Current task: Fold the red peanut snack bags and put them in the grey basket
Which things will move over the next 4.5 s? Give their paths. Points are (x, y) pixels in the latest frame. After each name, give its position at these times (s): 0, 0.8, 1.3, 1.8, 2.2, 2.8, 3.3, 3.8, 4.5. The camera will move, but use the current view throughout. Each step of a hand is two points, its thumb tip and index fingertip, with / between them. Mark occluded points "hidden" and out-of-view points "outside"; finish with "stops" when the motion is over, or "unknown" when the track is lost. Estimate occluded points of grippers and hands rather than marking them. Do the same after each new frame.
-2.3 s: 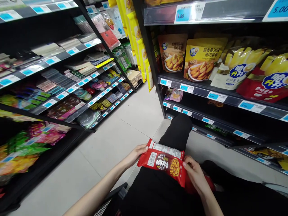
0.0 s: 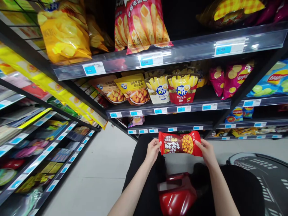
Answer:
red peanut snack bag: (180, 144) (182, 143) (182, 144) (170, 158) (173, 145) (175, 145) (181, 150) (184, 154) (188, 157)
left hand: (162, 142)/(160, 144) (166, 145)/(166, 145) (166, 144)/(166, 144) (158, 140)/(160, 142) (158, 140)/(160, 137) (158, 139)/(156, 142) (166, 148)/(168, 147) (167, 151)/(169, 151) (172, 160)/(172, 165)
right hand: (195, 141)/(195, 142) (199, 141)/(199, 140) (200, 142)/(204, 148) unknown

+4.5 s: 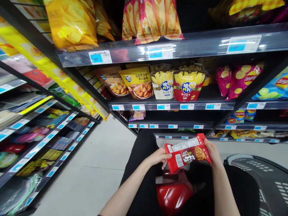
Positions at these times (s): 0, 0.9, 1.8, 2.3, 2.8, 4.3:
red peanut snack bag: (188, 153) (185, 149) (183, 143) (181, 141) (182, 149) (181, 151)
left hand: (172, 155)/(171, 160) (171, 150)/(165, 160) (164, 140)/(164, 132) (165, 139)/(164, 138) (169, 143)/(168, 145) (170, 149)/(176, 157)
right hand: (203, 140)/(201, 144) (201, 140)/(202, 147) (201, 143)/(202, 136) (197, 142)/(197, 145) (199, 140)/(197, 143) (199, 143)/(196, 143)

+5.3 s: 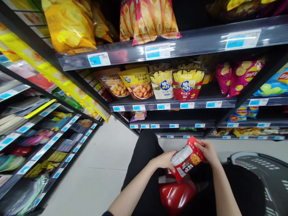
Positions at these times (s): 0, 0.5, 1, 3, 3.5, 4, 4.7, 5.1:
red peanut snack bag: (186, 158) (180, 141) outside (246, 180) stops
red peanut snack bag: hidden hidden hidden hidden hidden (176, 137) (190, 169) (189, 155)
left hand: (176, 174)/(179, 159) (172, 146)/(170, 146) outside unknown
right hand: (195, 144)/(198, 148) (213, 132)/(210, 136) outside unknown

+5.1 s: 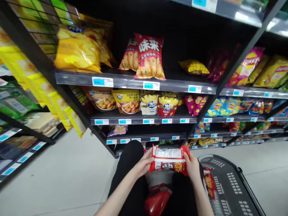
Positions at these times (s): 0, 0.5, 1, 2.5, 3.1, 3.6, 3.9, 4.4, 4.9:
red peanut snack bag: (170, 160) (171, 149) (176, 154) (173, 161) (182, 162) (175, 153) (170, 152) (167, 152) (174, 149)
left hand: (153, 156)/(158, 146) (163, 150)/(162, 138) (169, 155)/(168, 149) (174, 169)/(174, 159) (172, 176)/(175, 165) (165, 151)/(165, 150) (158, 145)/(158, 147) (159, 141)/(159, 143) (162, 145)/(161, 147)
right hand: (184, 152)/(182, 155) (185, 145)/(186, 141) (184, 152)/(184, 146) (180, 152)/(180, 152) (193, 152)/(194, 152) (190, 151)/(189, 151) (184, 151)/(182, 153) (177, 153)/(175, 156) (188, 151)/(185, 152)

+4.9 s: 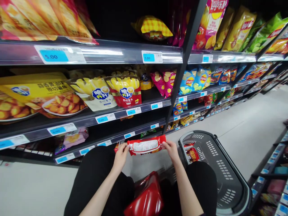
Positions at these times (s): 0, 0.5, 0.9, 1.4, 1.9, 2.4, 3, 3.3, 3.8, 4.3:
red peanut snack bag: (146, 145) (148, 145) (151, 149) (148, 152) (146, 148) (149, 148) (145, 148) (146, 148) (149, 146) (150, 148)
left hand: (131, 146)/(130, 148) (132, 148)/(132, 146) (137, 155)/(140, 150) (132, 150)/(135, 148) (128, 149)/(130, 150) (132, 148)/(133, 151) (132, 151)/(131, 151) (129, 149)/(129, 150) (133, 150)/(134, 146) (137, 152)/(135, 144)
right hand: (163, 142)/(161, 144) (162, 145)/(166, 135) (165, 148)/(164, 140) (161, 152)/(161, 146) (159, 144)/(159, 142) (166, 141)/(164, 142) (164, 145)/(162, 146) (165, 146)/(161, 150) (164, 144)/(166, 140) (156, 147)/(156, 145)

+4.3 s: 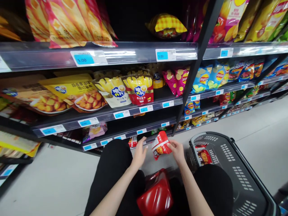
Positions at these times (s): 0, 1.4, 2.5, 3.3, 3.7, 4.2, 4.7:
red peanut snack bag: (161, 145) (157, 166) (161, 146) (157, 158) (156, 162) stops
left hand: (148, 146)/(147, 139) (155, 157)/(155, 158) (153, 155)/(142, 137) (153, 151)/(155, 154) (151, 151)/(155, 153) (154, 152)/(154, 155) (153, 151)/(151, 156)
right hand: (167, 143)/(166, 142) (160, 152)/(157, 154) (175, 143)/(176, 143) (154, 155)/(155, 148) (158, 154)/(155, 154) (159, 152)/(159, 155) (156, 151)/(157, 154)

